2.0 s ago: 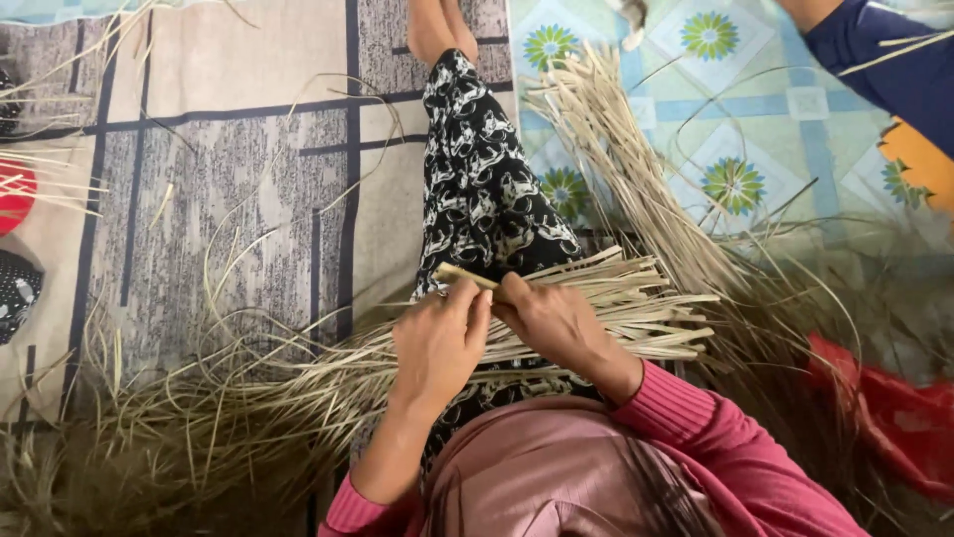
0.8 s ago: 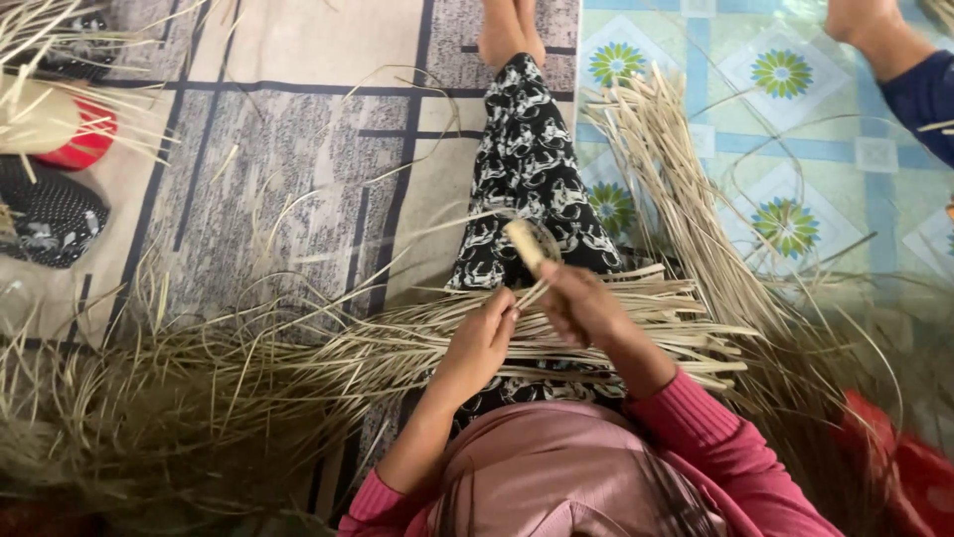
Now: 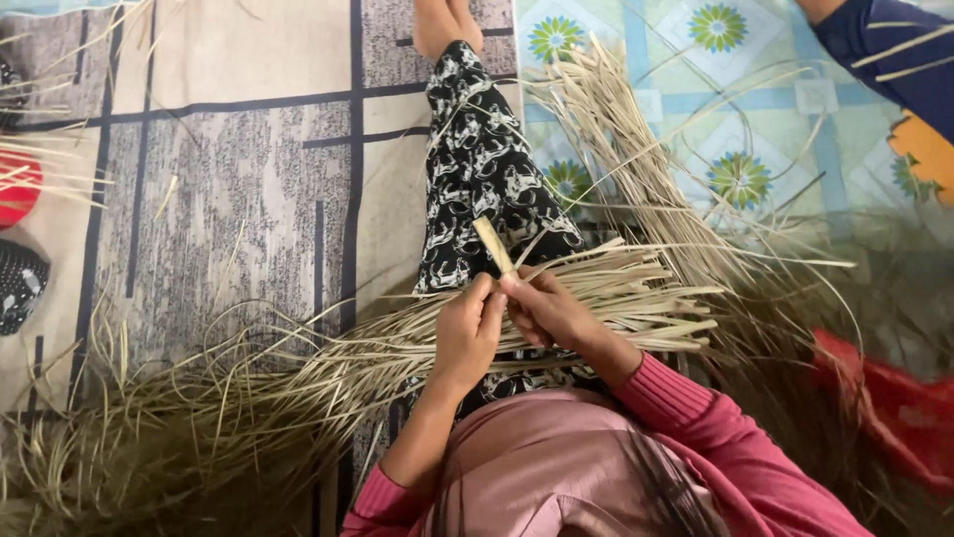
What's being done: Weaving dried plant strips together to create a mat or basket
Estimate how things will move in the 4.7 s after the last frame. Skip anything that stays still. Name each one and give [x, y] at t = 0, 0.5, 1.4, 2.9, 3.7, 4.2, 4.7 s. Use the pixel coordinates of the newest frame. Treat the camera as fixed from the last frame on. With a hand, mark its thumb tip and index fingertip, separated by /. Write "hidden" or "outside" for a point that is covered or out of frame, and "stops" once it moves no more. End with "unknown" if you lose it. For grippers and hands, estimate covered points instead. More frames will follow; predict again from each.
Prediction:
flat bamboo scraper: [499, 257] [506, 272] [492, 261] [641, 181] [506, 265] [558, 247] [662, 206]
pair of dried plant strips: [529, 246] [536, 254] [531, 249] [561, 261] [537, 266] [567, 270] [565, 243]
left hand: [500, 292]/[508, 303] [504, 307]/[498, 326] [497, 295]/[502, 305] [471, 311]/[477, 326] [503, 307]/[504, 285] [516, 300]/[517, 309] [490, 283]/[497, 296]
right hand: [508, 274]/[512, 299] [521, 268]/[547, 326] [507, 274]/[521, 310] [654, 188]/[649, 234] [514, 274]/[511, 304] [573, 247]/[591, 296] [684, 223]/[668, 232]

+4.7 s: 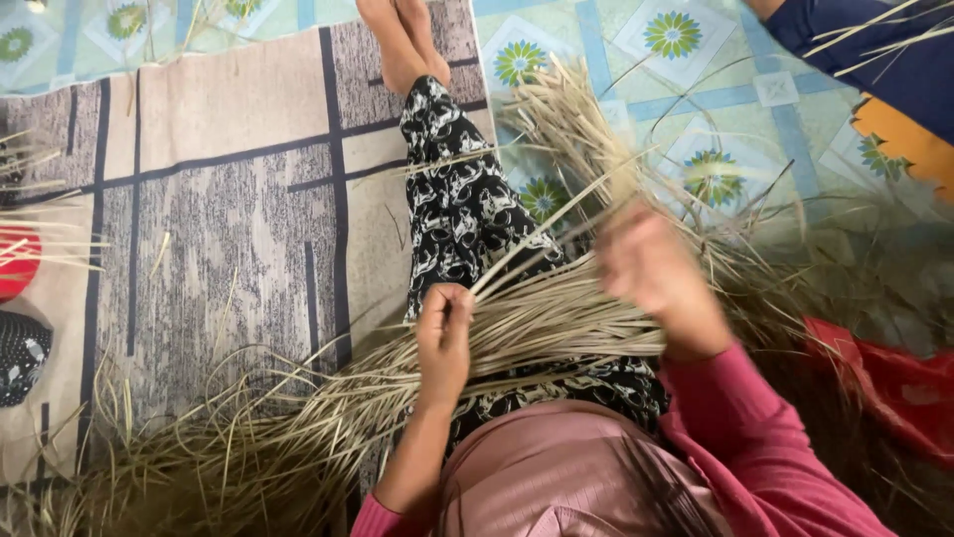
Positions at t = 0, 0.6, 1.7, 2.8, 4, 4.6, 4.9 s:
flat bamboo scraper: [626, 201] [510, 266] [586, 238] [490, 281] [558, 135] [466, 266] [474, 259]
pair of dried plant strips: [537, 246] [535, 270] [482, 268] [396, 254] [485, 241] [497, 263] [467, 297]
left hand: [470, 292]/[478, 304] [495, 301]/[503, 312] [461, 311]/[463, 316] [377, 297]/[389, 297] [399, 314]/[410, 319] [472, 299]/[472, 290] [434, 315]/[443, 306]
right hand: [648, 217]/[635, 227] [526, 267]/[539, 311] [586, 279]/[594, 242] [488, 317]/[495, 320] [570, 125]/[572, 183] [477, 262]/[491, 296] [490, 249]/[516, 291]

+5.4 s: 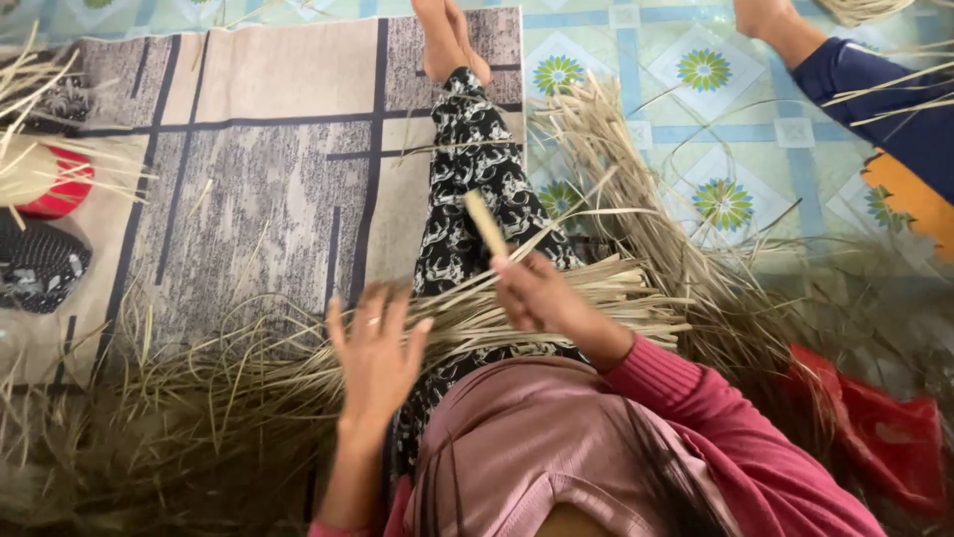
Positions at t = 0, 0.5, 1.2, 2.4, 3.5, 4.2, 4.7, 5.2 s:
flat bamboo scraper: [490, 234] [483, 254] [502, 239] [617, 200] [519, 246] [502, 257] [571, 205] [506, 269]
pair of dried plant strips: [529, 246] [490, 287] [479, 239] [506, 268] [499, 282] [531, 258] [529, 260] [535, 246]
left hand: [428, 314]/[415, 286] [462, 302]/[466, 319] [444, 273]/[453, 285] [382, 321]/[388, 329] [440, 318]/[447, 312] [491, 287]/[503, 303] [465, 289]/[471, 304] [491, 269]/[493, 272]
right hand: [504, 257]/[499, 266] [500, 260]/[497, 302] [513, 248]/[512, 278] [624, 198]/[599, 183] [531, 258]/[560, 304] [515, 278]/[516, 298] [587, 205]/[565, 196] [525, 256]/[514, 296]

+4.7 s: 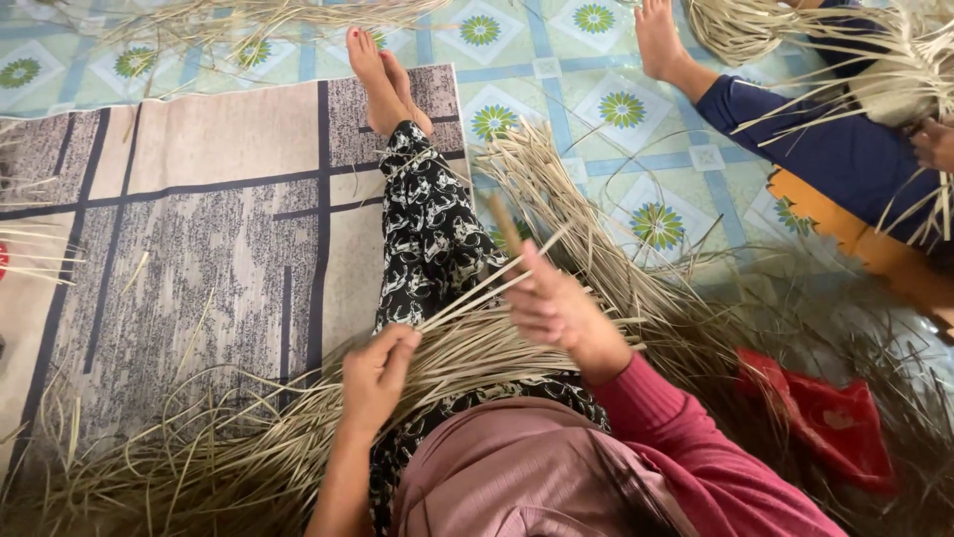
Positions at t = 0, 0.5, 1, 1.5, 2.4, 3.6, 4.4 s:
flat bamboo scraper: [511, 239] [456, 305] [457, 299] [582, 225] [487, 287] [444, 296] [469, 274]
pair of dried plant strips: [477, 295] [482, 280] [372, 343] [474, 304] [510, 297] [468, 282] [449, 329]
left hand: [416, 330]/[424, 345] [442, 308]/[443, 310] [439, 322]/[445, 309] [404, 339]/[401, 333] [472, 332]/[475, 349] [431, 317]/[441, 342] [406, 370]/[413, 381]
right hand: [526, 238]/[505, 231] [474, 291]/[468, 332] [467, 290]/[477, 326] [587, 220]/[580, 256] [497, 279]/[519, 332] [459, 313]/[455, 325] [480, 248]/[495, 294]

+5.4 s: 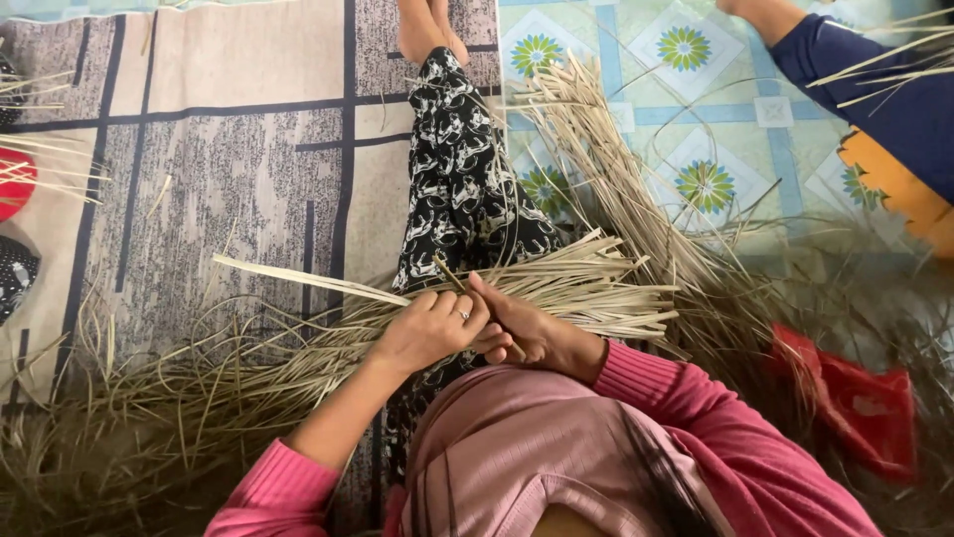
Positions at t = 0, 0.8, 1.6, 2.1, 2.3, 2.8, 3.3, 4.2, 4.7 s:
flat bamboo scraper: [458, 283] [502, 240] [464, 301] [457, 284] [488, 264] [488, 241] [451, 281] [669, 174] [631, 125]
pair of dried plant strips: [350, 288] [335, 336] [463, 256] [472, 287] [452, 306] [434, 324] [489, 277] [536, 255] [450, 207]
left hand: [469, 300]/[470, 298] [415, 316]/[416, 310] [427, 299]/[443, 312] [432, 324]/[443, 340] [407, 333]/[423, 347] [364, 324]/[352, 311] [459, 318]/[461, 322] [420, 319]/[423, 323] [411, 258]/[416, 263]
right hand: [475, 273]/[478, 316] [513, 208]/[534, 259] [475, 297]/[467, 315] [463, 280]/[480, 321] [496, 244]/[499, 289] [496, 252]/[502, 289] [463, 292]/[477, 331] [681, 160]/[665, 193] [617, 148]/[606, 133]

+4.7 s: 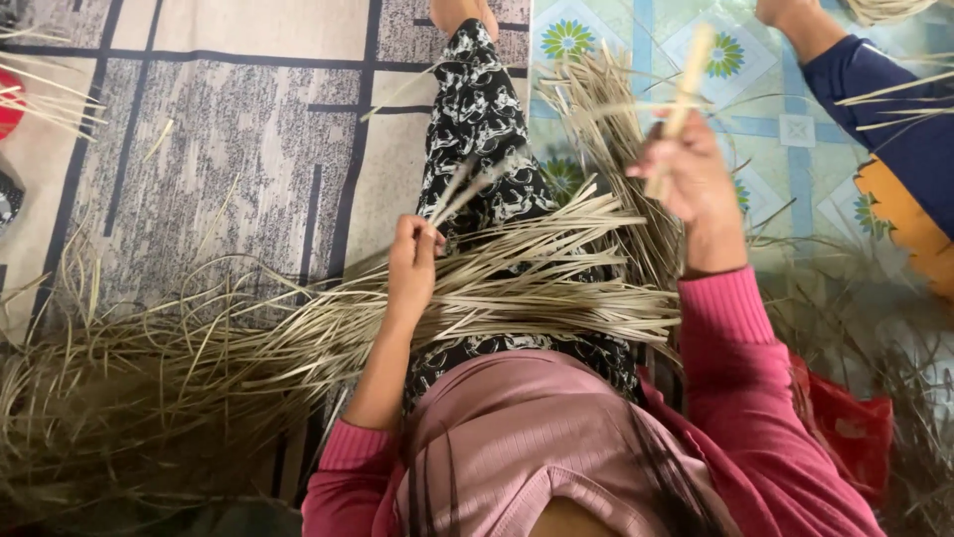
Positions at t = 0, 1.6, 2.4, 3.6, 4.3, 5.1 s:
flat bamboo scraper: [680, 112] hidden [509, 240] [569, 214] [503, 216] [523, 223]
pair of dried plant strips: [477, 179] [325, 157] [502, 175] [528, 247] [512, 213] [529, 249]
left hand: [431, 228]/[435, 233] [341, 131]/[349, 130] [474, 212]/[480, 219] [464, 269]/[468, 271] [473, 244]/[475, 248] [492, 267]/[494, 270]

